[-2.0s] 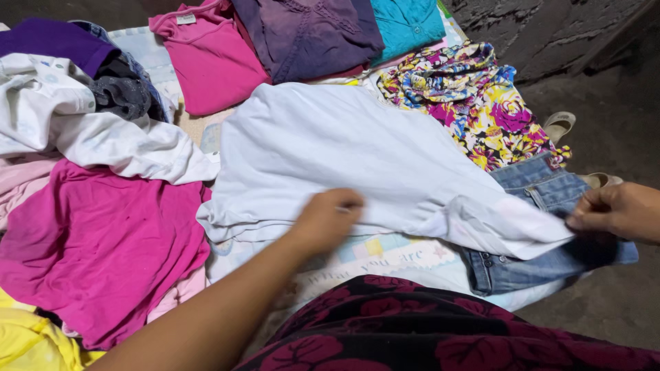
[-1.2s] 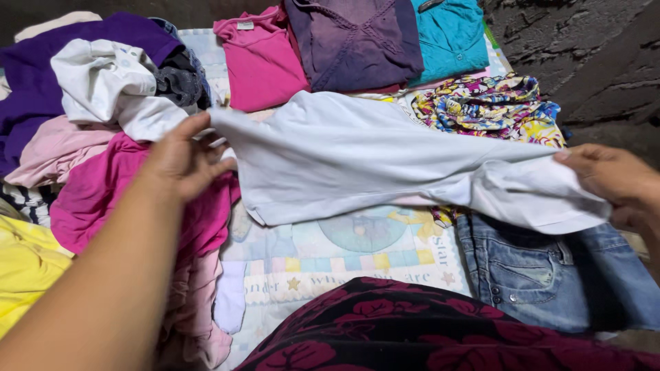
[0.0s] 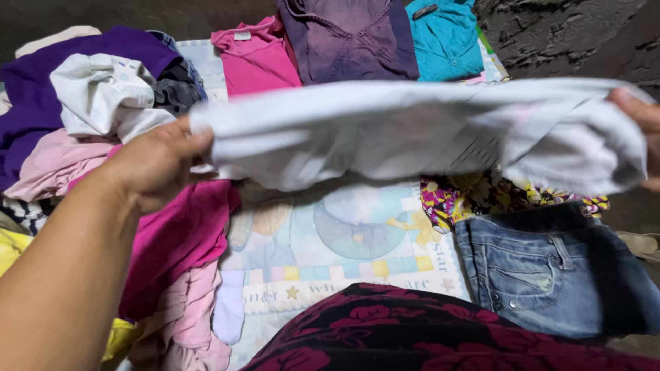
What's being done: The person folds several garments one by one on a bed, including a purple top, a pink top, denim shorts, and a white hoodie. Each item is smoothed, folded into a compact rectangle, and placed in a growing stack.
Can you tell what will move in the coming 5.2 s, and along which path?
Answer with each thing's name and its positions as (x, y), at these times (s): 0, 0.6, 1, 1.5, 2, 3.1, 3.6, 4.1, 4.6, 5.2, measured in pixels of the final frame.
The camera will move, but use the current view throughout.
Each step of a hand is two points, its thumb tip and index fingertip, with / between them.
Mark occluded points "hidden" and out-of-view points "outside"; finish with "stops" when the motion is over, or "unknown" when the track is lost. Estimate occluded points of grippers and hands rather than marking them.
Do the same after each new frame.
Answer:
white HELLO T-shirt: (407, 129) (339, 62) (396, 134) (391, 221) (388, 219) (370, 170) (368, 177) (365, 165) (356, 120) (374, 102)
left hand: (208, 134)/(224, 127) (196, 96)/(203, 95) (217, 168)/(230, 181) (259, 251)/(260, 255) (306, 154)/(296, 147) (310, 292)/(303, 278) (263, 293)/(267, 284) (257, 259)/(256, 269) (264, 180)/(261, 190) (163, 75)/(184, 83)
right hand: (544, 102)/(510, 122) (584, 64)/(562, 81) (566, 160)/(568, 171) (556, 192)/(564, 207) (392, 126)/(390, 107) (523, 216)/(520, 214) (544, 269)/(534, 259) (519, 207)/(516, 204) (481, 146)/(486, 153) (575, 37)/(569, 46)

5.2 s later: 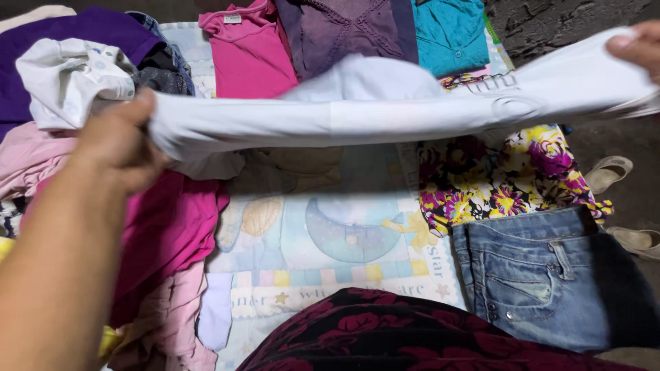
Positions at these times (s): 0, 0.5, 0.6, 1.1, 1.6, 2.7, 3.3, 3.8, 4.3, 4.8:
white HELLO T-shirt: (376, 108) (389, 139) (383, 86) (411, 165) (407, 185) (403, 210) (403, 210) (436, 218) (409, 194) (405, 216)
left hand: (143, 81)/(168, 89) (214, 72)/(199, 59) (186, 19)/(174, 13) (247, 224)/(258, 214) (235, 249)/(247, 232) (326, 250)/(325, 213) (356, 191)/(345, 185) (475, 174)/(470, 163) (464, 243)/(481, 235) (261, 207)/(259, 184)
right hand: (598, 40)/(590, 49) (585, 59)/(578, 60) (583, 62)/(577, 62) (586, 181)/(575, 175) (626, 230)/(601, 207) (514, 240)/(533, 206) (541, 181)/(512, 192) (574, 171)/(525, 195) (552, 216)/(546, 213) (521, 127)/(529, 128)

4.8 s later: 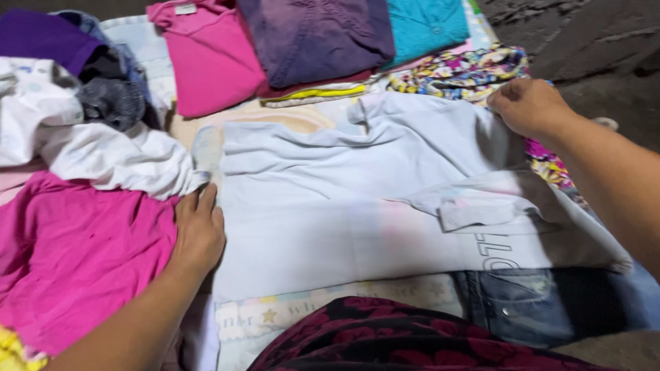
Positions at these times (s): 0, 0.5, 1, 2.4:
white HELLO T-shirt: (382, 201) (370, 191) (367, 185) (401, 216)
left hand: (225, 207)/(221, 183) (234, 119)/(250, 104) (203, 124)/(201, 118) (399, 205)/(400, 185)
right hand: (492, 100)/(500, 101) (442, 90)/(445, 89) (479, 67)/(485, 59) (506, 149)/(529, 123)

